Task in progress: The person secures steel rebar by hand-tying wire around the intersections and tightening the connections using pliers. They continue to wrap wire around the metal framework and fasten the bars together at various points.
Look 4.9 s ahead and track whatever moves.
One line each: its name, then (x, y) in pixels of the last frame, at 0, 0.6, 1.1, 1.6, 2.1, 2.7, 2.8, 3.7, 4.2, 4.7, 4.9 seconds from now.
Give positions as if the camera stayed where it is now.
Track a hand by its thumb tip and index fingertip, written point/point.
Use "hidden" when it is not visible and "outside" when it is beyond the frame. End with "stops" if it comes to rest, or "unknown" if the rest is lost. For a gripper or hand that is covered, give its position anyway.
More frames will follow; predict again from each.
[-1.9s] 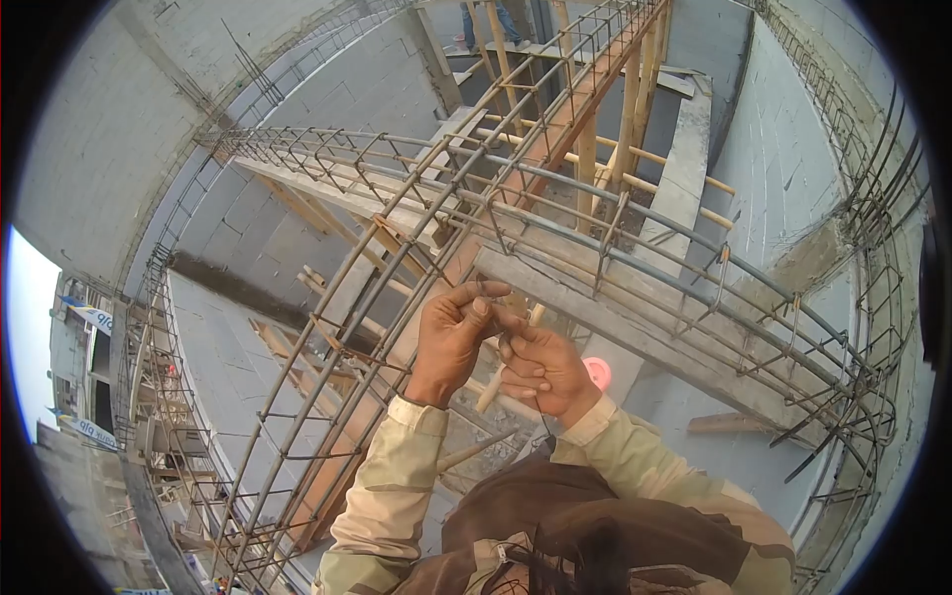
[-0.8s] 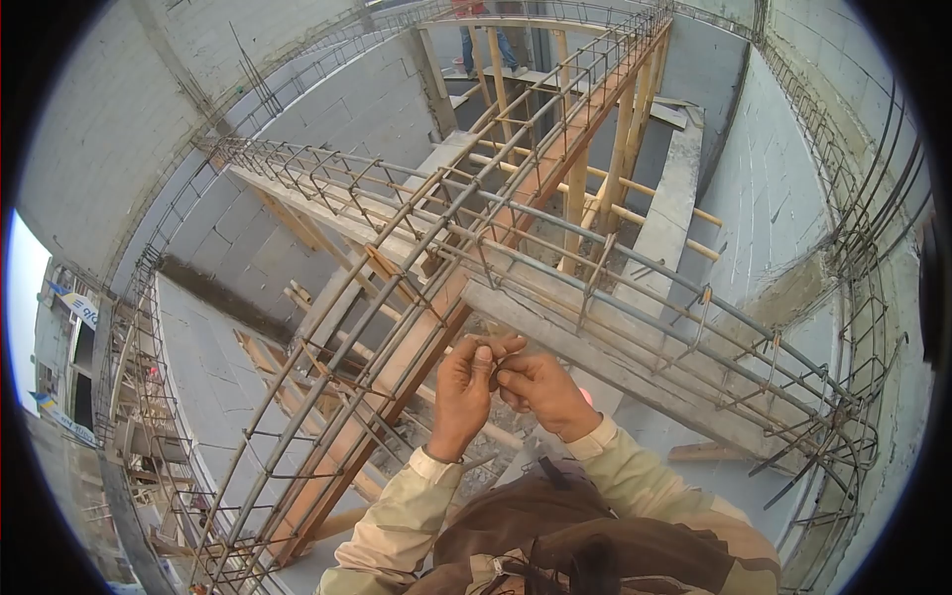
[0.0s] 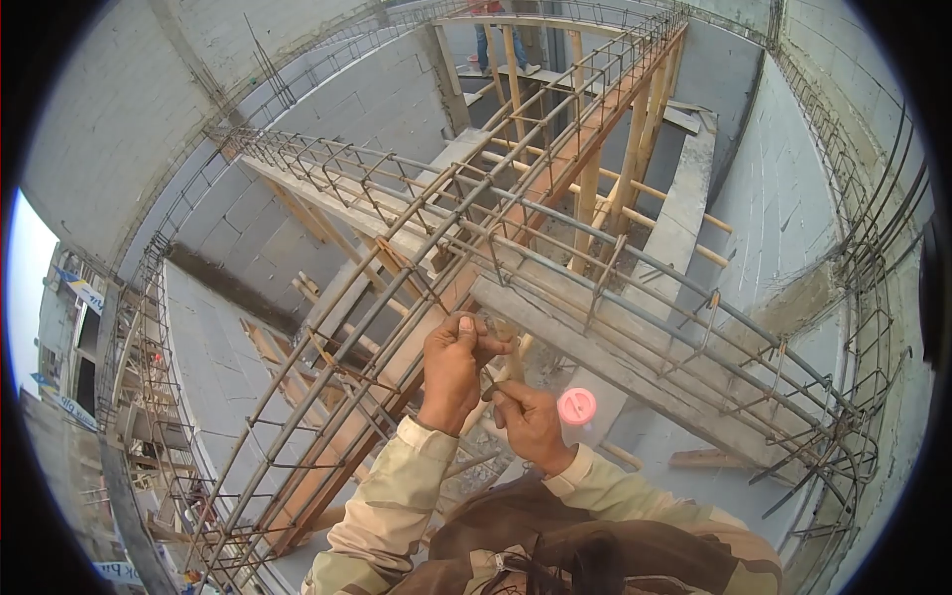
thin tie wire: (489, 378) (478, 291) (468, 293) (472, 287) (482, 295) (479, 289) (476, 275) (482, 308) (494, 297) (481, 282) (474, 279)
steel pincer pliers: (370, 415) (370, 415) (370, 415) (370, 415) (370, 415) (370, 415) (370, 415) (370, 415) (370, 415) (329, 420) (310, 433)
left hand: (465, 311)/(483, 325) (472, 252)/(476, 233) (457, 235)/(451, 226) (471, 276)/(475, 244) (473, 280)/(470, 253) (474, 275)/(470, 283) (471, 272)/(470, 281) (468, 260)/(475, 266) (467, 272)/(473, 270) stops
right hand: (497, 394)/(492, 400) (475, 285)/(465, 284) (470, 281)/(461, 282) (486, 271)/(472, 270) (486, 274)/(478, 274) (486, 266)/(477, 263) (481, 268)/(465, 270) (497, 331)/(489, 322) (486, 366)/(479, 341) (386, 431)/(384, 409) (388, 441)/(381, 416)

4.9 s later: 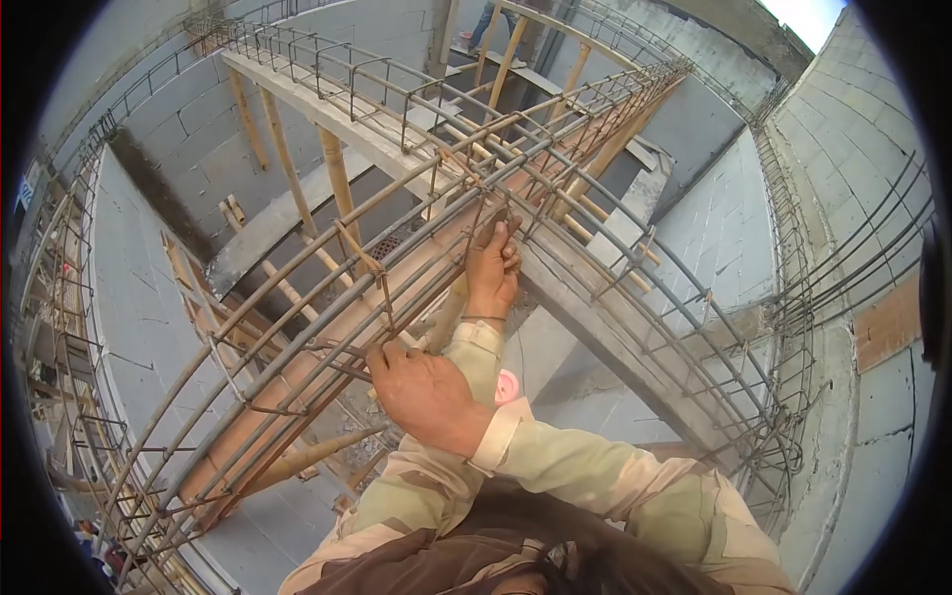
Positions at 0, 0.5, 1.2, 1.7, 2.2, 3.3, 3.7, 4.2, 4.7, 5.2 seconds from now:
thin tie wire: (506, 226) (489, 276) (460, 278) (459, 282) (466, 284) hidden hidden hidden hidden hidden
steel pincer pliers: (345, 358) (556, 306) (505, 274) (499, 273) (516, 273) (497, 244) (491, 243) (503, 265) (505, 267) (526, 262)
left hand: (500, 223)/(505, 213) (482, 287)/(493, 281) (456, 283)/(471, 276) (456, 285)/(471, 279) (461, 292)/(475, 284) (522, 233)/(511, 258) (517, 235)/(490, 260) (520, 240)/(516, 270) (523, 251)/(519, 271) (535, 241)/(537, 264)
right hand: (397, 383)/(391, 352) (542, 350)/(538, 356) (493, 336)/(500, 290) (490, 307)/(489, 268) (509, 281)/(506, 283) (484, 292)/(510, 278) (477, 293)/(489, 286) (489, 309)/(485, 315) (509, 325)/(521, 317) (529, 309)/(515, 313)

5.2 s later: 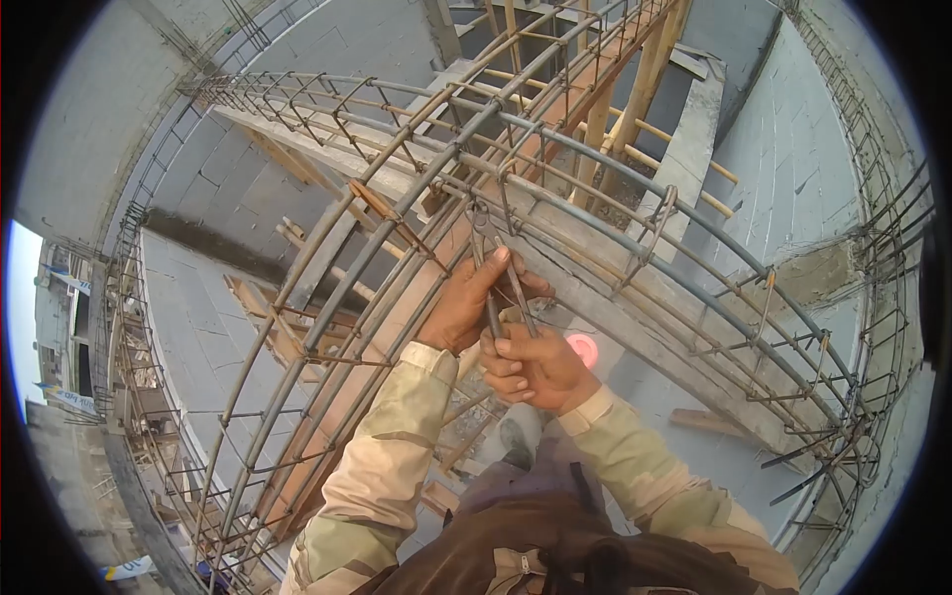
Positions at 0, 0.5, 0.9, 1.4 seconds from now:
steel pincer pliers: (500, 275) (491, 278) (489, 277) (489, 244)
left hand: (502, 248)/(521, 271) (500, 235)/(505, 272) (499, 235)/(507, 264) (507, 242)/(474, 249)
right hand: (502, 341)/(488, 347) (483, 341)/(501, 329) (487, 335)/(485, 346) (492, 325)/(506, 315)

